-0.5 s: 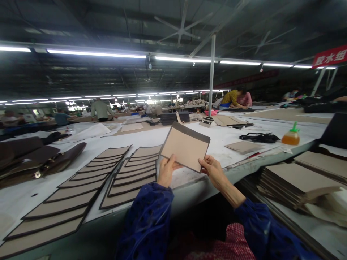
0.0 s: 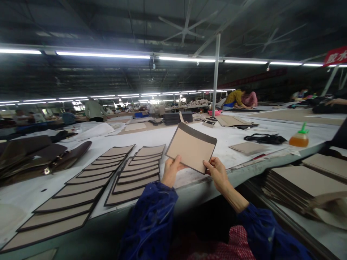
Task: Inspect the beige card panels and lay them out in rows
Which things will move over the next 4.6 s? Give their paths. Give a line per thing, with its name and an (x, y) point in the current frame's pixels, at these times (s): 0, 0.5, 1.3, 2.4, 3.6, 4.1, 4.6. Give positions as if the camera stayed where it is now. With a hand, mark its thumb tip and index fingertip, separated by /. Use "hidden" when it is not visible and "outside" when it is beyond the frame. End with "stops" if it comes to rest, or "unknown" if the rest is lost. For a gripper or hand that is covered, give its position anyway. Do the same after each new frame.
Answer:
beige panel with dark border: (191, 148) (186, 148) (188, 147) (183, 147) (153, 148) stops
left hand: (181, 155)/(184, 157) (176, 153)/(178, 154) (177, 153)/(180, 154) (171, 153)/(175, 153) (189, 168)/(191, 170) unknown
right hand: (203, 160)/(209, 162) (210, 154)/(203, 157) (197, 162)/(198, 165) (194, 161)/(195, 155) (175, 146)/(174, 145) outside outside

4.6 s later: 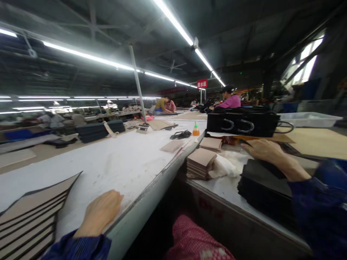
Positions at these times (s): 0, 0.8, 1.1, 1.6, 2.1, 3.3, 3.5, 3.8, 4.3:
dark backing panel: (268, 173) (131, 183) (129, 185) (128, 186) (128, 189) stops
plain beige card: (172, 146) (172, 146) (172, 146) (149, 143) (133, 162) (128, 180) (129, 182) (128, 184) (129, 186)
left hand: (119, 197)/(118, 207) (114, 188)/(103, 178) (106, 193)/(102, 181) (108, 178)/(108, 178) (113, 180)/(112, 184) unknown
right hand: (239, 144)/(246, 147) (162, 148)/(159, 144) (177, 147)/(173, 145) (150, 133)/(145, 131) (125, 150)/(121, 152) (149, 174)/(148, 168) (150, 176)/(149, 170) stops

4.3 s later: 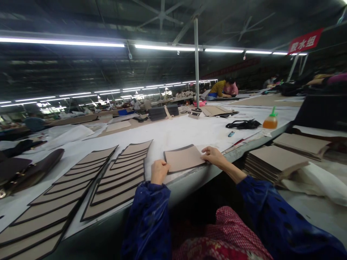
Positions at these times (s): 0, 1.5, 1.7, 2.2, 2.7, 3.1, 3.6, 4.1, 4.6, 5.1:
dark backing panel: (184, 160) (184, 160) (184, 160) (184, 159) (180, 142) (173, 141) (181, 149) (191, 157) (190, 156) (188, 156)
plain beige card: (184, 159) (183, 160) (183, 160) (184, 160) (179, 144) (170, 143) (174, 153) (180, 163) stops
left hand: (168, 165)/(168, 169) (167, 166)/(168, 169) (167, 166)/(167, 169) (167, 167)/(169, 162) (156, 154)/(159, 152) (165, 152)/(167, 155) (171, 156)/(175, 157) (175, 162)/(180, 165) stops
right hand: (202, 157)/(201, 153) (202, 158)/(199, 156) (202, 159)/(199, 158) (202, 159)/(198, 155) (196, 148)/(197, 146) (187, 150)/(189, 148) (191, 136)/(197, 126) (192, 142)/(192, 144) (189, 141)/(195, 146) (191, 140)/(196, 144)

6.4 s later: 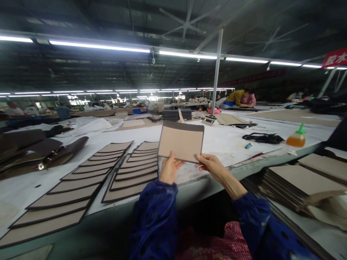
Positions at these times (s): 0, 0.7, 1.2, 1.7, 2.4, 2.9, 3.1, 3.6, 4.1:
dark backing panel: (181, 142) (183, 143) (184, 143) (190, 146) (190, 148) (191, 149) (190, 149) (185, 144) (184, 145)
plain beige card: (181, 144) (182, 146) (184, 146) (189, 149) (189, 150) (190, 151) (188, 152) (184, 146) (183, 147)
left hand: (175, 149)/(179, 152) (175, 151)/(179, 153) (178, 151)/(180, 154) (182, 154)/(184, 156) (182, 154)/(184, 155) (182, 154)/(184, 157) (182, 155)/(184, 157) (178, 152)/(179, 154) (177, 151)/(179, 154)
right hand: (195, 156)/(197, 161) (194, 157)/(197, 166) (207, 136)/(205, 134) (204, 141)/(207, 143) (205, 142)/(206, 144) (206, 143)/(207, 145) (205, 144)/(206, 146) (204, 140)/(202, 140) (195, 156)/(193, 156)

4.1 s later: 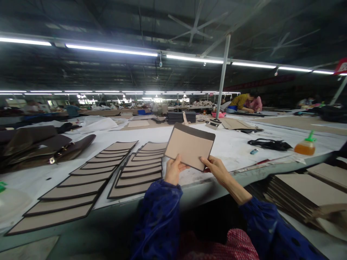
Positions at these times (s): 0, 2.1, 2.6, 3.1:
dark backing panel: (190, 147) (156, 140) stops
plain beige card: (189, 149) (156, 140) stops
right hand: (200, 159)/(198, 159) (165, 147)/(164, 148) stops

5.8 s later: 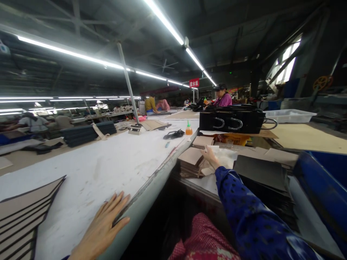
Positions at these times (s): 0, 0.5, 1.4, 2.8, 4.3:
white cloth: (218, 154) (225, 127) (178, 226) (175, 235) (150, 232)
left hand: (127, 215)/(128, 197) (127, 217)/(128, 198) (162, 222)/(151, 186) unknown
right hand: (200, 150)/(202, 146) (221, 112)/(221, 109) (171, 189)/(164, 178) (170, 204)/(157, 189) (148, 255)/(133, 230)

